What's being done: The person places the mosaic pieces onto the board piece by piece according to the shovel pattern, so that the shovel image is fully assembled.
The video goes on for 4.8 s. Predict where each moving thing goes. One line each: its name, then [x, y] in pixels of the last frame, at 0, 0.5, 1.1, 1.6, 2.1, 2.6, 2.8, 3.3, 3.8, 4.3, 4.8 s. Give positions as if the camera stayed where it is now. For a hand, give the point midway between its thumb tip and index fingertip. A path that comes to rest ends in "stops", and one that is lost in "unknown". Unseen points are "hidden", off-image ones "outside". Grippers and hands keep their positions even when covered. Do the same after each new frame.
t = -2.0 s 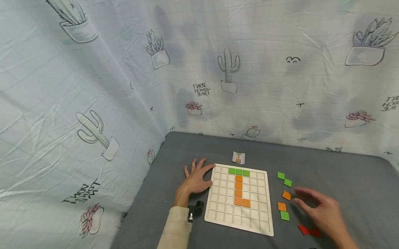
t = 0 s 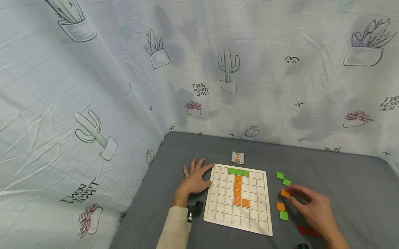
orange square tile: [285, 193] [270, 192] [244, 196] [234, 199] [230, 200] stops
right hand: [286, 195] [270, 194] [246, 197] [233, 201] [229, 201] [226, 202] [226, 201] [235, 200] [259, 202] [280, 206] [285, 208]

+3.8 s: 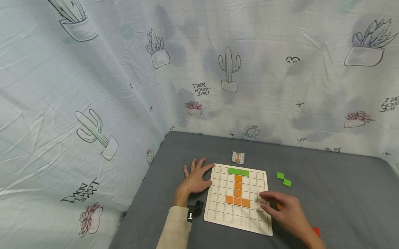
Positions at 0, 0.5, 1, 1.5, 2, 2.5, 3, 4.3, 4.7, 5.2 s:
orange square tile: [280, 207] [280, 207] [280, 207] [280, 207] [282, 207] [281, 207] [282, 204] [243, 210] [238, 211] [236, 211]
right hand: [259, 202] [281, 206] [286, 208] [282, 207] [282, 208] [280, 208] [282, 206] [243, 212] [236, 214] [234, 215]

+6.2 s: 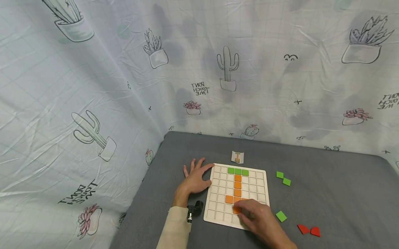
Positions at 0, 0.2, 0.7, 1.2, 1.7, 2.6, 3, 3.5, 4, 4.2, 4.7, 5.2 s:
green square tile: [287, 182] [287, 182] [287, 182] [287, 182] [287, 182] [287, 182] [287, 182] [287, 182] [287, 182] [289, 183] [285, 192] [264, 202]
right hand: [235, 213] [235, 213] [246, 208] [261, 208] [286, 202] [293, 186] [288, 182] [287, 183] [288, 182] [290, 184] [286, 193] [265, 203]

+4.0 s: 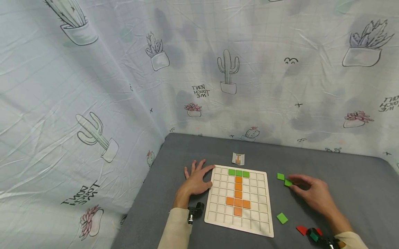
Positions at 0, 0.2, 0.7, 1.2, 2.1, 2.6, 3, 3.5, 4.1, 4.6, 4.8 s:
green square tile: [288, 183] [290, 184] [286, 193] [265, 203] [241, 208] [231, 210] stops
right hand: [289, 184] [291, 185] [287, 195] [267, 205] [241, 209] [231, 212] [229, 212] [227, 213] [235, 211] [255, 213] [266, 214]

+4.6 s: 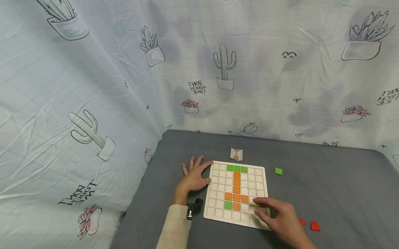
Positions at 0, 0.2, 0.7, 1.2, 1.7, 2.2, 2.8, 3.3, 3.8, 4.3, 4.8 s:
green square tile: [281, 212] [281, 212] [281, 212] [278, 211] [277, 210] [278, 209] [272, 210] [261, 212] [248, 213] [239, 214] [236, 216]
right hand: [253, 208] [264, 208] [281, 213] [276, 211] [275, 211] [277, 211] [272, 211] [260, 214] [247, 216] [238, 217] [235, 220]

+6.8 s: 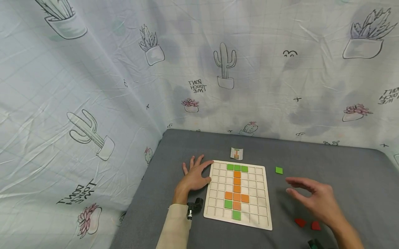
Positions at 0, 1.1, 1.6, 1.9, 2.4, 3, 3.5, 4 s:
green square tile: [279, 170] [279, 170] [279, 171] [279, 171] [279, 170] [284, 176] [278, 189] [267, 201]
right hand: [286, 188] [284, 171] [282, 171] [280, 171] [281, 170] [285, 177] [279, 192] [267, 203]

